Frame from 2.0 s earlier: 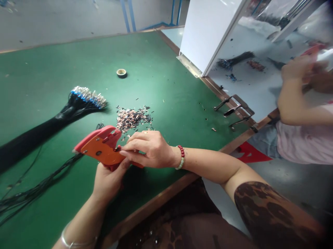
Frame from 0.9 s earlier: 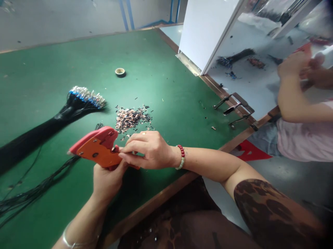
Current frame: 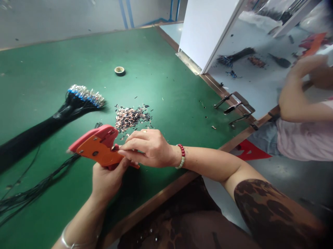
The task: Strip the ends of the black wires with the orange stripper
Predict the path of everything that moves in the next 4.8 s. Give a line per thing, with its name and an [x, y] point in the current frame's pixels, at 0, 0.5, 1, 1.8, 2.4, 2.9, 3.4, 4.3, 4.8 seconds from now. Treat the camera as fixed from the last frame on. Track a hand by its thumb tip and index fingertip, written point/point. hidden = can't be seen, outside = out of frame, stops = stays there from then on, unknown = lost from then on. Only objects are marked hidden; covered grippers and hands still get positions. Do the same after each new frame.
orange and red wire stripper: [101, 152] [101, 153] [101, 154] [92, 150] [104, 152] stops
short black wire piece: [116, 149] [116, 149] [116, 150] [119, 140] [124, 130] [122, 133] [123, 133] stops
left hand: [133, 155]/[123, 156] [131, 155]/[123, 159] [130, 152]/[122, 157] [126, 153]/[120, 153] [128, 160]/[127, 157] [130, 160]/[130, 158] [131, 160]/[130, 159] [131, 156]/[127, 166] [129, 155]/[125, 167]
right hand: [119, 153]/[122, 150] [119, 154]/[123, 151] [118, 155]/[122, 152] [121, 141]/[126, 141] [126, 127]/[133, 127] [124, 127]/[133, 131] [121, 131]/[132, 133] [120, 134]/[130, 133] [120, 135]/[130, 132]

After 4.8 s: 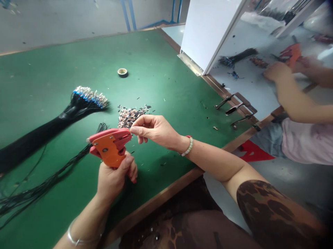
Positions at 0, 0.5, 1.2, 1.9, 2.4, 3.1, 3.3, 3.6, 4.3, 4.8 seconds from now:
orange and red wire stripper: [111, 151] [110, 152] [116, 148] [115, 148] [113, 149] [113, 150] [113, 150] [112, 150] [118, 149] [118, 146]
left hand: [131, 155]/[128, 166] [134, 155]/[128, 165] [108, 150]/[135, 150] [114, 152]/[132, 150] [119, 153]/[133, 155] [123, 153]/[133, 159] [126, 153]/[132, 160] [129, 153]/[129, 165] [126, 155]/[137, 154] [123, 151]/[136, 152]
right hand: [124, 134]/[133, 131] [125, 133]/[133, 132] [130, 125]/[137, 125] [130, 126]/[136, 124] [130, 128]/[135, 127] [131, 127]/[135, 127] [132, 128]/[135, 128] [130, 131]/[134, 130] [133, 128]/[135, 127] [134, 125]/[137, 125]

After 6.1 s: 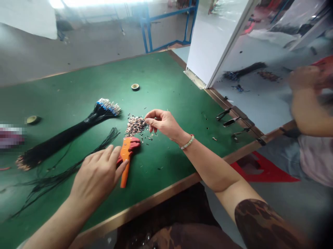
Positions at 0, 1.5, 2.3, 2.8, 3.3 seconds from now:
short black wire piece: [145, 122] [140, 162] stops
left hand: [128, 161]/[123, 150] [140, 226]/[153, 226] [150, 235]/[163, 228] [118, 166]/[100, 148] [146, 180]/[155, 168]
right hand: [143, 120]/[145, 121] [107, 247]/[134, 216] unknown

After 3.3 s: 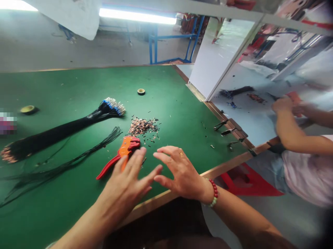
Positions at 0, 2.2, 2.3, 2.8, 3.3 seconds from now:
left hand: [148, 181]/[158, 168] [173, 210]/[185, 187] [177, 217]/[187, 186] [173, 217]/[188, 200] [155, 228]/[148, 163]

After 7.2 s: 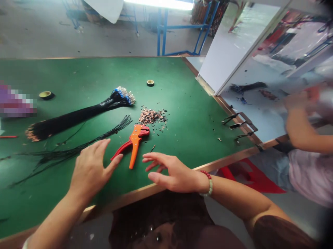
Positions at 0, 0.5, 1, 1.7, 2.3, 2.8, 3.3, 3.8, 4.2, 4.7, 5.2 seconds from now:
orange and red wire stripper: [135, 140] [135, 139] [156, 145] [132, 140] [172, 121] [188, 128] [169, 123] [164, 127] [160, 126] [160, 128] [169, 135]
short black wire piece: [152, 149] [152, 149] [152, 149] [152, 149] [152, 149] [154, 143] [156, 136] [151, 135] [148, 136] [138, 126] [134, 125]
left hand: [123, 156]/[112, 141] [120, 152]/[122, 151] [162, 168]/[154, 148] [140, 161]/[146, 154] [144, 156]/[144, 159] [155, 148]/[153, 152] [152, 133]/[150, 136] [149, 131]/[146, 135] [146, 131]/[145, 135] [136, 127]/[136, 133] [132, 126]/[132, 130]
right hand: [146, 179]/[140, 159] [130, 158]/[128, 162] [141, 182]/[143, 151] [125, 169]/[125, 150] [175, 142]/[162, 128] [189, 146]/[182, 136] [166, 137]/[165, 131] [151, 135]/[155, 135] [149, 137]/[152, 136] [153, 138]/[154, 136] [163, 144]/[161, 140]

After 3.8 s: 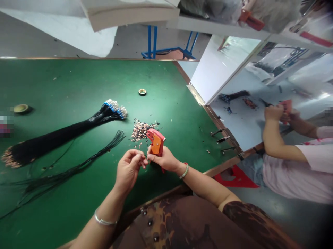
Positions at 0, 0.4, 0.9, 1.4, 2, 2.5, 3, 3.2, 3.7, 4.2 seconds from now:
orange and red wire stripper: [157, 147] [154, 146] [154, 147] [162, 153] [145, 148] [145, 150] [146, 150] [146, 150] [148, 148] [148, 148]
short black wire piece: [145, 158] [142, 158] [132, 148] [127, 147] [123, 145] [127, 147] [127, 148] stops
left hand: [143, 154]/[140, 156] [140, 154]/[139, 155] [130, 150]/[130, 153] [126, 149]/[125, 150] [118, 148]/[119, 148] [126, 148]/[127, 152] [126, 149]/[127, 153] [127, 150]/[128, 153] [127, 149]/[127, 149] [128, 150]/[129, 153]
right hand: [145, 157]/[149, 155] [143, 158]/[146, 156] [147, 159]/[148, 154] [157, 163]/[154, 157] [151, 154]/[140, 159] [150, 157]/[142, 163] [150, 157]/[144, 164] [150, 158]/[146, 165] [150, 155]/[151, 162] [147, 158]/[152, 161]

